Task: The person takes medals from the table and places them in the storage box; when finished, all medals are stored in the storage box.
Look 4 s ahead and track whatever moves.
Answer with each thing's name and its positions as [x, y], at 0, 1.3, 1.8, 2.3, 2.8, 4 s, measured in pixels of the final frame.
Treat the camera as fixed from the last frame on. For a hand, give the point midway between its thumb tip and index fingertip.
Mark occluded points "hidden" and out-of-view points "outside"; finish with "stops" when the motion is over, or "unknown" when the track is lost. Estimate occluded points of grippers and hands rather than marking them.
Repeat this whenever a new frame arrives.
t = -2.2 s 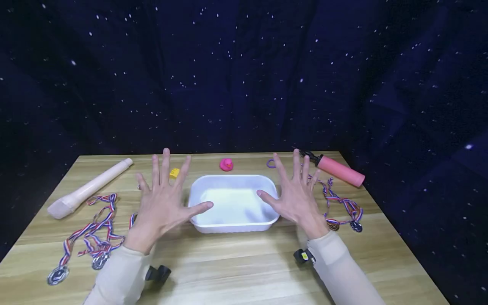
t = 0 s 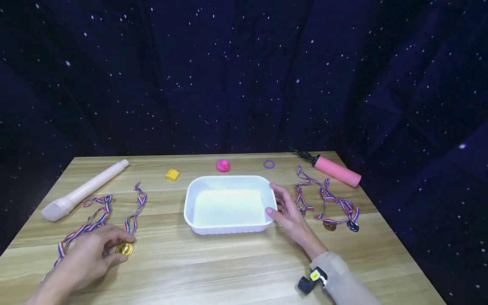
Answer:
gold medal with striped ribbon: [125, 248] [137, 209] [147, 177] [187, 143] [228, 153] [218, 212]
left hand: [130, 248] [137, 207] [145, 176] [184, 139] [225, 152] [215, 208]

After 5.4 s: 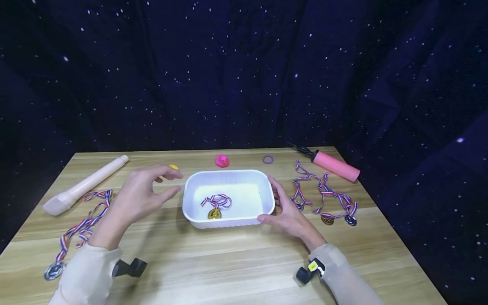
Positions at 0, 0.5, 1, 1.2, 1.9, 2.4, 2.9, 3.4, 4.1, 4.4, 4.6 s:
silver medal with striped ribbon: [103, 251] [103, 251] [103, 251] [103, 251] [104, 249] [102, 251] [112, 244] [111, 241] [116, 212] [128, 180] [144, 169]
left hand: [177, 182] [130, 200] [114, 232] [110, 237] [110, 246] [112, 247] [118, 243] [116, 240] [117, 209] [130, 181] [145, 168]

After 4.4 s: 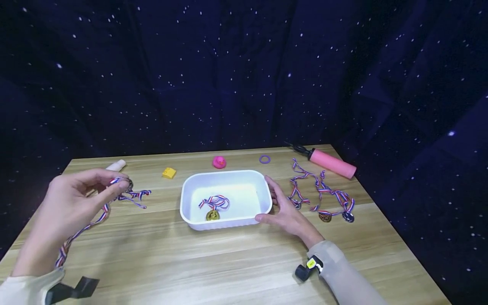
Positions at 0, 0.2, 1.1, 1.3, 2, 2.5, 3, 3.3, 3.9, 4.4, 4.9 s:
silver medal with striped ribbon: [124, 184] [139, 173] [204, 187] [205, 195] [204, 209] [205, 213] [200, 216] [194, 217] stops
left hand: [126, 184] [140, 171] [200, 185] [201, 192] [204, 202] [205, 208] [203, 206] [191, 192] [115, 207] [77, 236] [64, 248]

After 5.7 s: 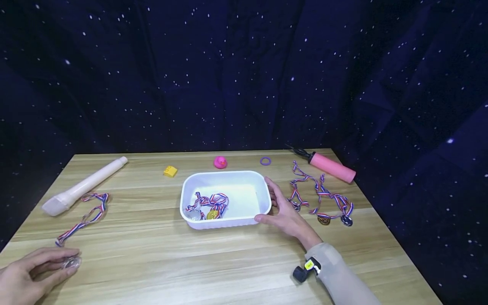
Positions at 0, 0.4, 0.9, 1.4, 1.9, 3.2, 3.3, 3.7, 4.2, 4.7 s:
silver medal with striped ribbon: [72, 263] [72, 263] [72, 257] [74, 249] [73, 220] [158, 119] [174, 125] [201, 157] [200, 190] [199, 208]
left hand: [76, 257] [78, 258] [81, 253] [81, 245] [80, 218] [164, 122] [177, 127] [201, 158] [202, 190] [200, 207]

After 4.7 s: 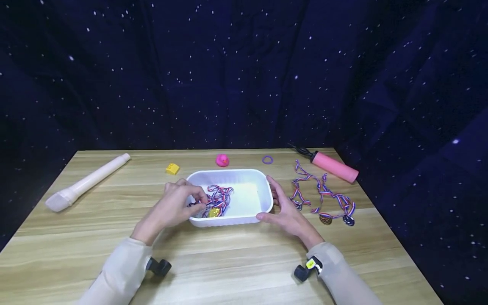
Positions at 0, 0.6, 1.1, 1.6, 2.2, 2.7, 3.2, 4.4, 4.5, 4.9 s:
left hand: [202, 205] [192, 190] [191, 196] stops
right hand: [258, 194] [257, 194] [257, 195] [279, 181] [292, 199] [290, 204] [290, 205] [292, 204] stops

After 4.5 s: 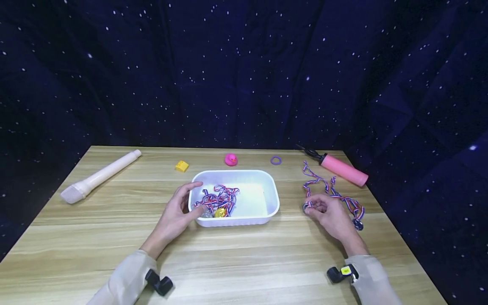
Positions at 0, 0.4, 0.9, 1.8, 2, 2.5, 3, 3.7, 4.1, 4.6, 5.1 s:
silver medal with striped ribbon: [307, 207] [308, 203] [310, 183] [305, 146] [296, 145] [275, 154] [267, 174] [259, 192] [255, 203] [255, 208] [254, 211]
right hand: [300, 205] [300, 202] [303, 183] [298, 146] [289, 144] [269, 151] [261, 171] [254, 188] [250, 200] [248, 204] [248, 190]

